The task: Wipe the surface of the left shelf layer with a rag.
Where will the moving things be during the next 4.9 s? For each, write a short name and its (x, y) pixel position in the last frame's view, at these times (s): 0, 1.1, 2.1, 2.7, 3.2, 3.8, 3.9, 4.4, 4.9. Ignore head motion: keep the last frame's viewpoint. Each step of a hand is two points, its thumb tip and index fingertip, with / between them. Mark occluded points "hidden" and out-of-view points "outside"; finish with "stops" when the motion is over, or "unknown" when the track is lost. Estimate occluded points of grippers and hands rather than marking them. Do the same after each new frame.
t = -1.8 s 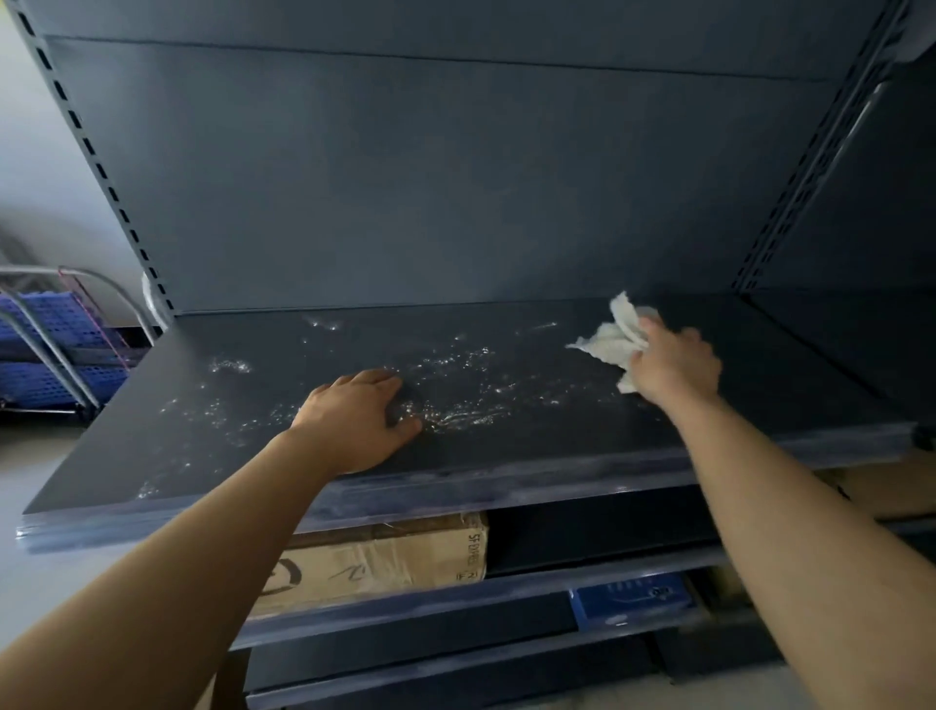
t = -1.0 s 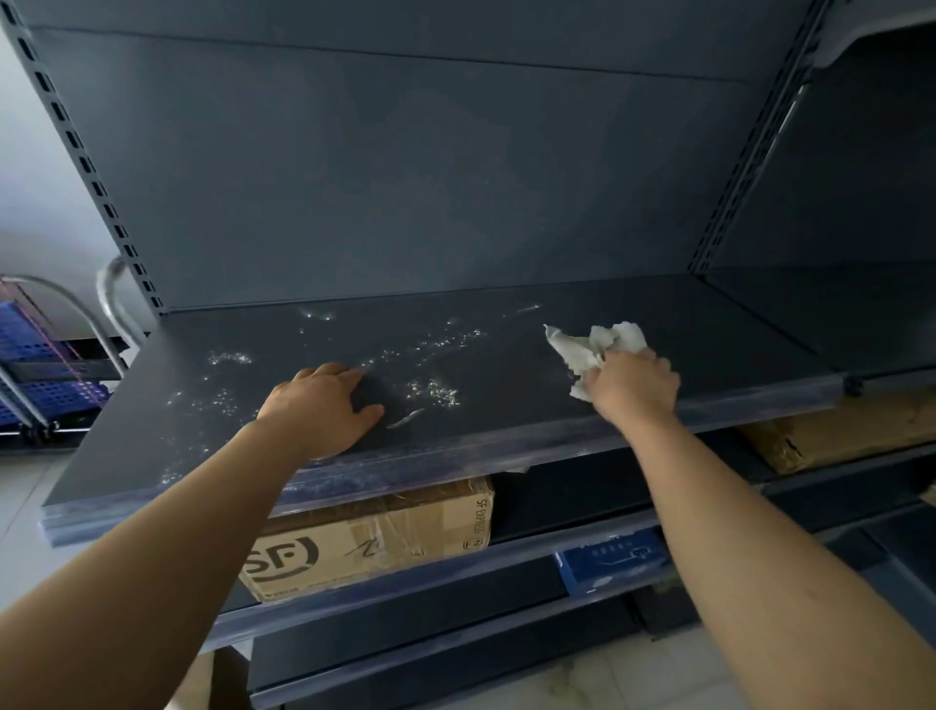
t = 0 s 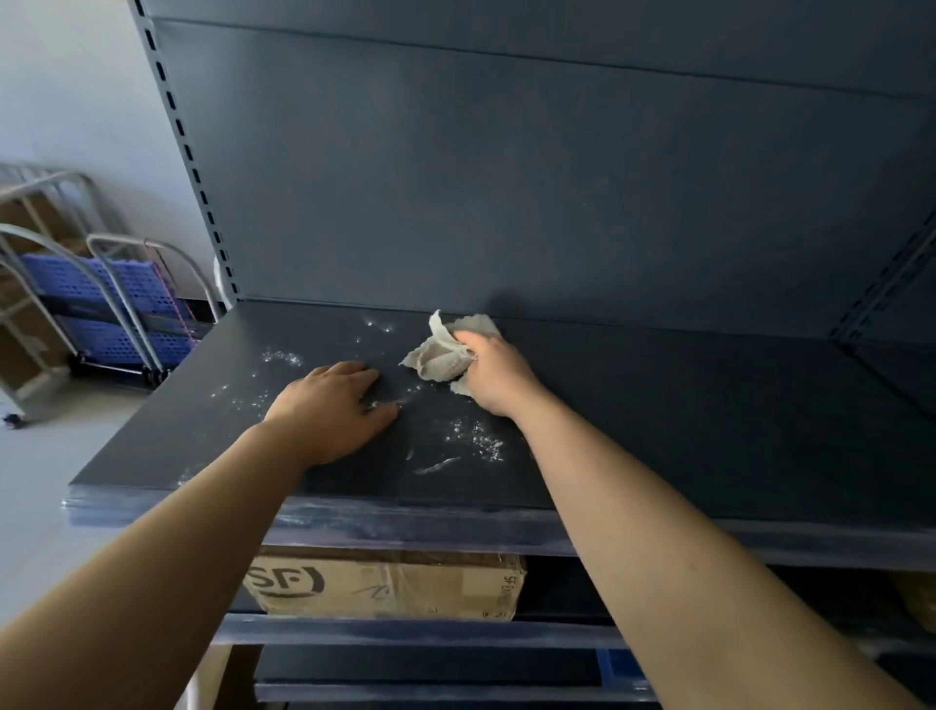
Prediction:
white rag: (446, 351) (555, 425) (449, 415) (794, 439) (605, 372) (470, 336) (454, 345) (522, 386) (566, 426)
left hand: (402, 400)/(382, 364) (223, 451)/(230, 400) (365, 433)/(365, 379) (528, 434)/(500, 395) (506, 409)/(482, 374) (406, 402)/(394, 377) (399, 403)/(390, 376) (305, 421)/(308, 379) (206, 447)/(215, 403)
right hand: (466, 371)/(454, 334) (544, 455)/(549, 426) (476, 438)/(449, 399) (818, 470)/(783, 452) (613, 380)/(600, 374) (450, 364)/(456, 341) (452, 365)/(453, 338) (495, 413)/(511, 378) (535, 466)/(552, 443)

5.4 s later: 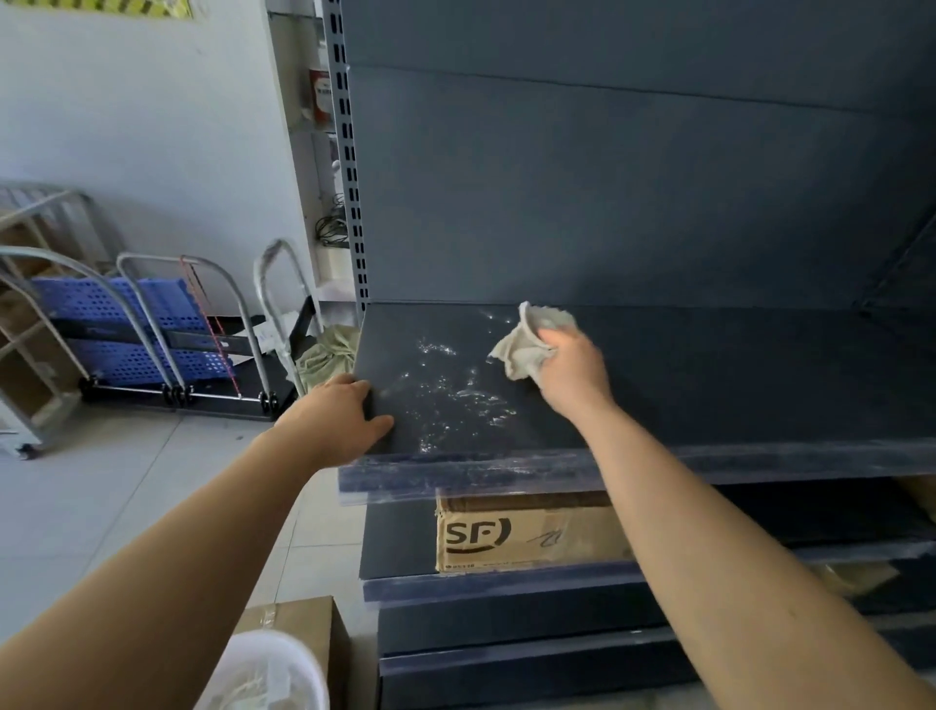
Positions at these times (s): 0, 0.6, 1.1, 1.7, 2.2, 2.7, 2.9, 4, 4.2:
white rag: (531, 340) (470, 311) (554, 328) (540, 343) (390, 387) (424, 388) (342, 375) (600, 324) (520, 318)
left hand: (394, 416)/(371, 404) (399, 391)/(373, 371) (393, 402)/(367, 385) (351, 432)/(347, 438) (347, 463)/(348, 452) (341, 459)/(348, 454) (345, 458)/(351, 445) (409, 407)/(402, 407) (404, 406)/(395, 399)
right hand: (541, 353)/(525, 334) (448, 341)/(464, 322) (536, 352)/(543, 333) (513, 380)/(531, 334) (393, 416)/(397, 371) (438, 408)/(433, 379) (374, 390)/(352, 374) (586, 335)/(595, 327) (509, 333)/(515, 316)

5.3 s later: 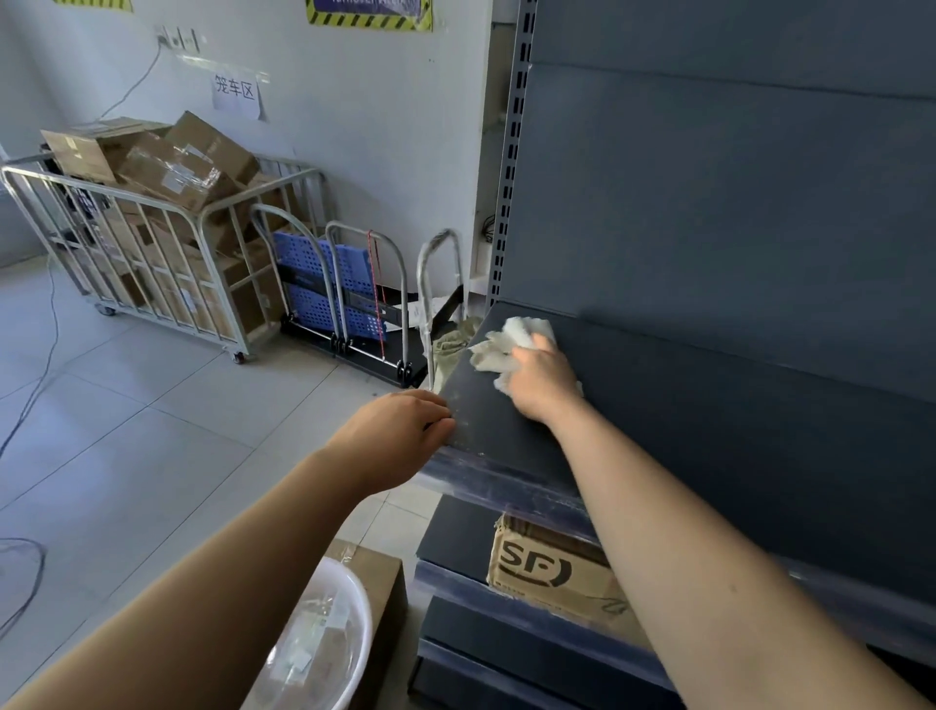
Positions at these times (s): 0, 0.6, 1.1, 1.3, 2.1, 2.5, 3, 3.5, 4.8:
white rag: (512, 350) (603, 393) (592, 417) (498, 402) (440, 391) (597, 442) (512, 458) (552, 466) (486, 463)
left hand: (453, 417)/(454, 426) (427, 438)/(432, 442) (407, 456)/(415, 447) (404, 457)/(413, 449) (403, 441)/(410, 449) (417, 439)/(422, 441) (399, 440)/(425, 431) (389, 437)/(431, 421) (431, 406)/(449, 408)
right hand: (501, 377)/(511, 349) (576, 420)/(596, 395) (573, 444)/(589, 411) (498, 429)/(494, 384) (464, 428)/(432, 408) (638, 472)/(603, 451) (531, 508)/(502, 475) (546, 531)/(529, 484) (475, 474)/(471, 429)

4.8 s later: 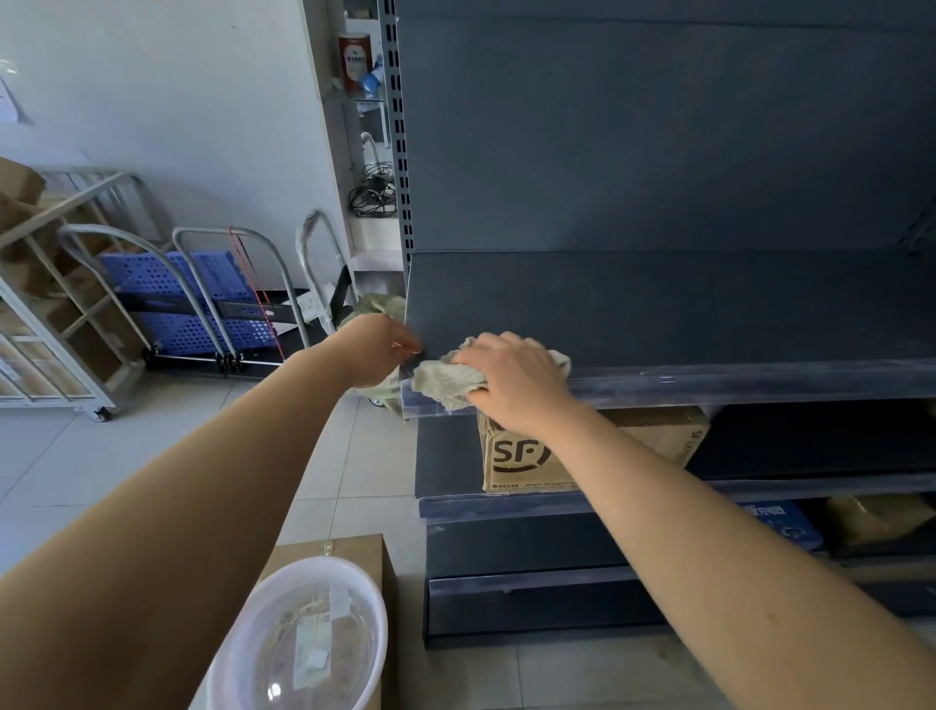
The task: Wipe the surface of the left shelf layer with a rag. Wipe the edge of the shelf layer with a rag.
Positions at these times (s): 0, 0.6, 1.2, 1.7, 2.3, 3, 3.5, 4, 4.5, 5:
white rag: (471, 375) (550, 371) (538, 389) (444, 400) (519, 385) (807, 375) (760, 386) (820, 378) outside outside
left hand: (405, 347)/(419, 347) (406, 347)/(420, 343) (405, 343)/(419, 343) (409, 342)/(419, 344) (431, 341)/(437, 344) (532, 346)/(533, 357) (569, 345)/(568, 356) (628, 351)/(627, 358) (817, 343)/(784, 360) (861, 340)/(822, 356)
right hand: (465, 386)/(448, 352) (537, 378)/(536, 349) (537, 409)/(529, 393) (448, 424)/(429, 418) (521, 402)/(493, 359) (828, 389)/(802, 353) (773, 379)/(745, 349) (830, 385)/(808, 351) outside/(925, 349) outside

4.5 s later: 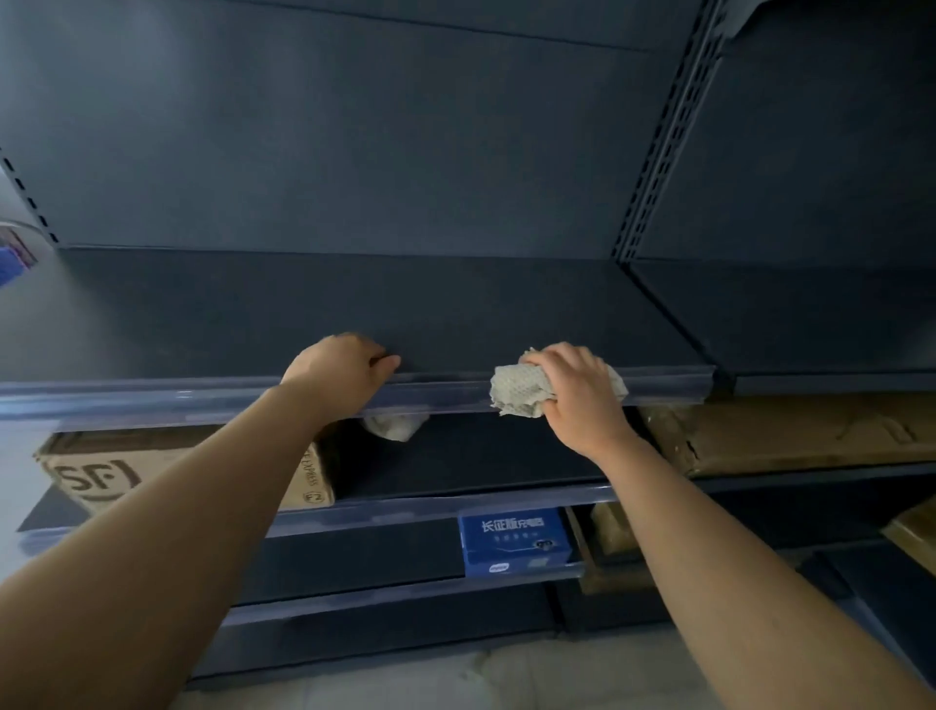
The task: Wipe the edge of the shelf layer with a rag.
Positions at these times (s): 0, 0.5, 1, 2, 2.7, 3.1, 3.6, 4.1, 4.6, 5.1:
white rag: (538, 386) (552, 387) (685, 378) (744, 366) (729, 379) (729, 390) (678, 386) (436, 397) (445, 363) (532, 296)
left hand: (394, 353)/(382, 371) (443, 349)/(429, 366) (455, 350)/(434, 367) (556, 331)/(530, 348) (522, 343)/(504, 363) (524, 345)/(503, 363) (489, 344)/(471, 351) (331, 355)/(326, 362) (261, 341)/(263, 363) (312, 304)/(308, 304)
right hand: (554, 397)/(526, 360) (557, 388)/(542, 356) (709, 387)/(693, 345) (746, 361)/(716, 360) (724, 380)/(717, 354) (720, 354)/(701, 345) (688, 394)/(697, 351) (453, 406)/(443, 356) (462, 347)/(457, 336) (511, 305)/(534, 294)

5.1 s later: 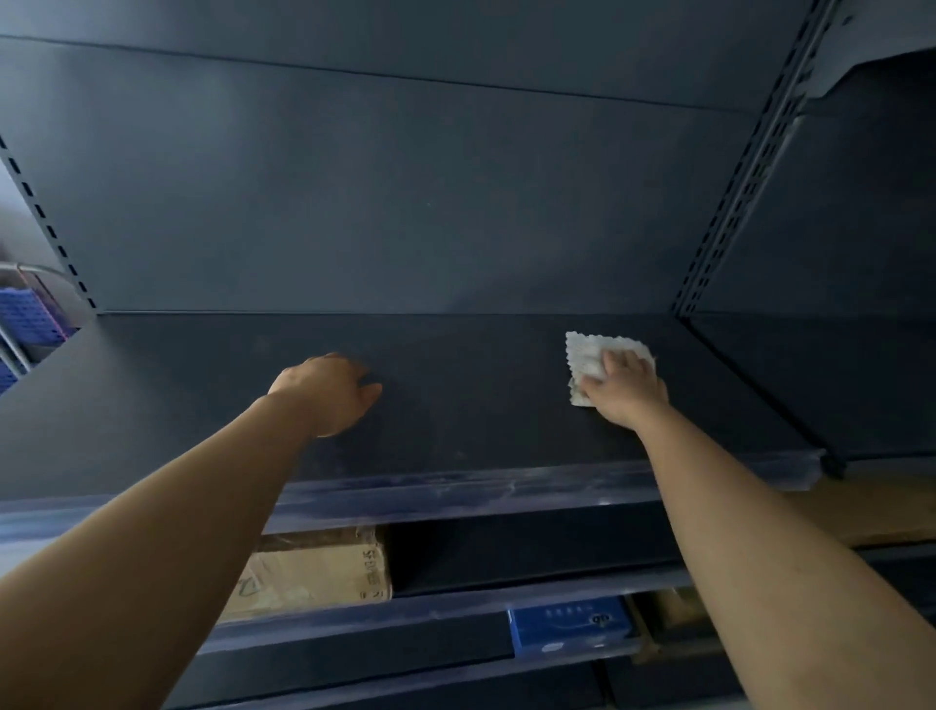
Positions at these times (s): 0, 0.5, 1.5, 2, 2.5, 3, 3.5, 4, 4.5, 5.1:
white rag: (603, 363) (429, 332) (290, 423) (372, 402) (64, 382) (224, 334) (86, 413) outside (79, 517) outside
left hand: (376, 382)/(367, 377) (332, 363)/(328, 368) (69, 457)/(90, 448) outside outside outside outside outside outside outside
right hand: (583, 374)/(602, 358) (422, 357)/(420, 326) (271, 459)/(286, 426) (355, 429)/(358, 393) (98, 420)/(91, 367) (211, 359)/(213, 343) (69, 416)/(72, 407) outside (55, 490)/(100, 451) outside

